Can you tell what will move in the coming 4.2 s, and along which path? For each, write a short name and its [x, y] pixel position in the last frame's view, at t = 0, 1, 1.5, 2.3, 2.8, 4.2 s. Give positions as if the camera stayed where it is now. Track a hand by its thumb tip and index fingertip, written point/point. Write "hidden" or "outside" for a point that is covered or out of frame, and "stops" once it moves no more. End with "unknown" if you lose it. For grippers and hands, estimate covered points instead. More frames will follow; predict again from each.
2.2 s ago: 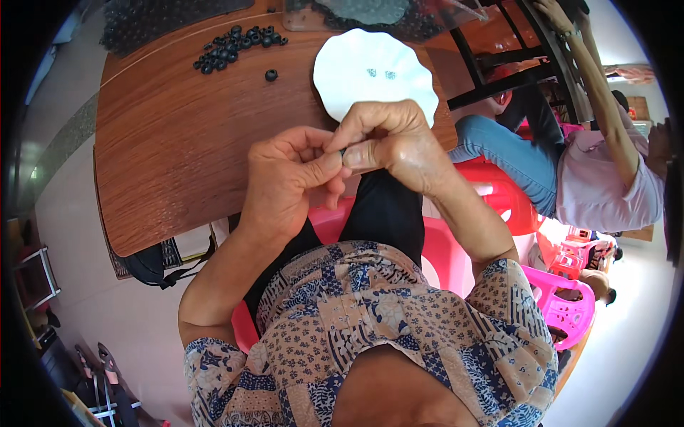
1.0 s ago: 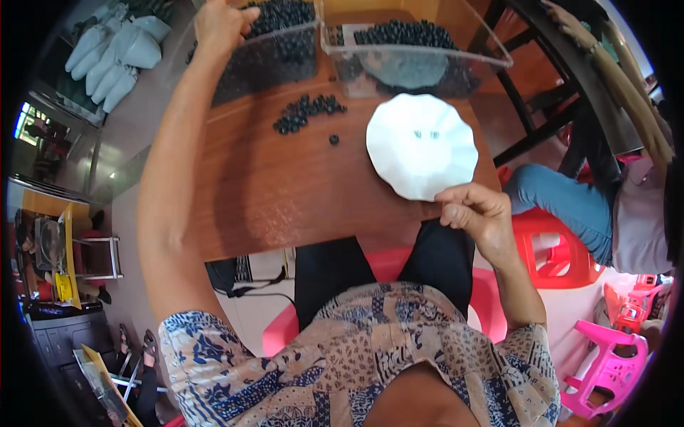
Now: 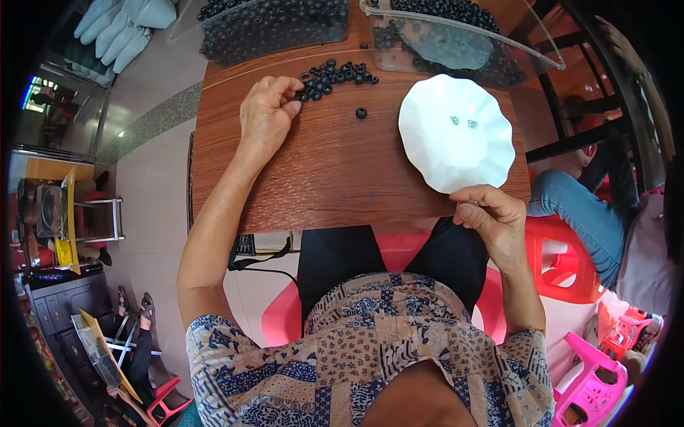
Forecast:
round black plastic bead: hidden [315, 110] [332, 126] [367, 160] stops
left hand: [293, 103]/[297, 87] [317, 118]/[315, 106] [368, 186]/[368, 169] [362, 159]/[368, 152] [360, 158]/[368, 155] [355, 161]/[363, 151]
right hand: [459, 208]/[454, 195] [444, 208]/[437, 196] [385, 186]/[380, 173] [482, 127]/[472, 116] [476, 128]/[473, 114] [373, 169]/[375, 157]

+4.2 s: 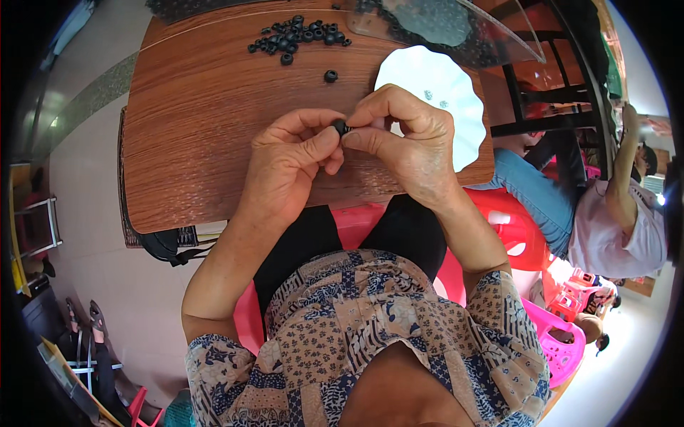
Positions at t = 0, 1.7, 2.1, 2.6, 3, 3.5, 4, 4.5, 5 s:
round black plastic bead: [339, 127] [244, 97] [274, 104] [357, 127] [386, 137] [417, 140] [422, 135] stops
small black plastic insert: hidden hidden [309, 90] [376, 127] [400, 142] [426, 144] [431, 139] [437, 137] [435, 144]
left hand: [331, 129]/[338, 117] [235, 100]/[245, 92] [263, 104]/[273, 98] [345, 124]/[357, 116] [376, 132]/[386, 126] [408, 134]/[415, 129] [416, 134]/[421, 126] [418, 134]/[423, 129] [416, 139]/[421, 130]
right hand: [350, 139]/[356, 125] [264, 56]/[255, 52] [322, 93]/[308, 85] [383, 139]/[383, 120] [409, 149]/[412, 136] [432, 152]/[435, 137] [438, 147]/[438, 130] stops

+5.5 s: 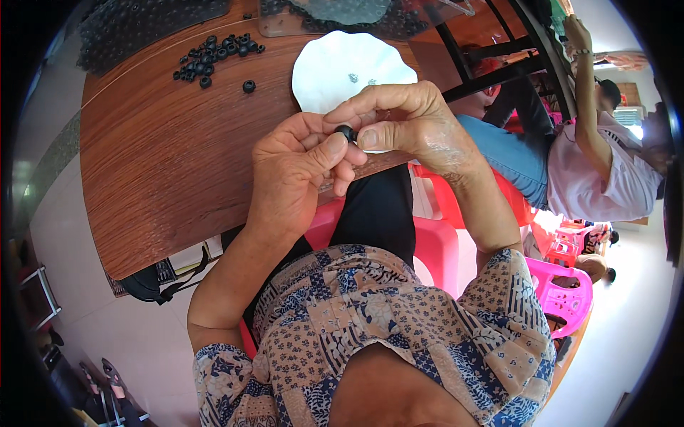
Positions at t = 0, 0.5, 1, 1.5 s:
round black plastic bead: [344, 133] [348, 155] [326, 154] hidden
left hand: [339, 134]/[344, 126] [343, 149]/[351, 144] [320, 148]/[328, 145] outside
right hand: [356, 143]/[338, 120] [354, 163]/[339, 148] [336, 162]/[319, 148] [344, 144]/[331, 134]

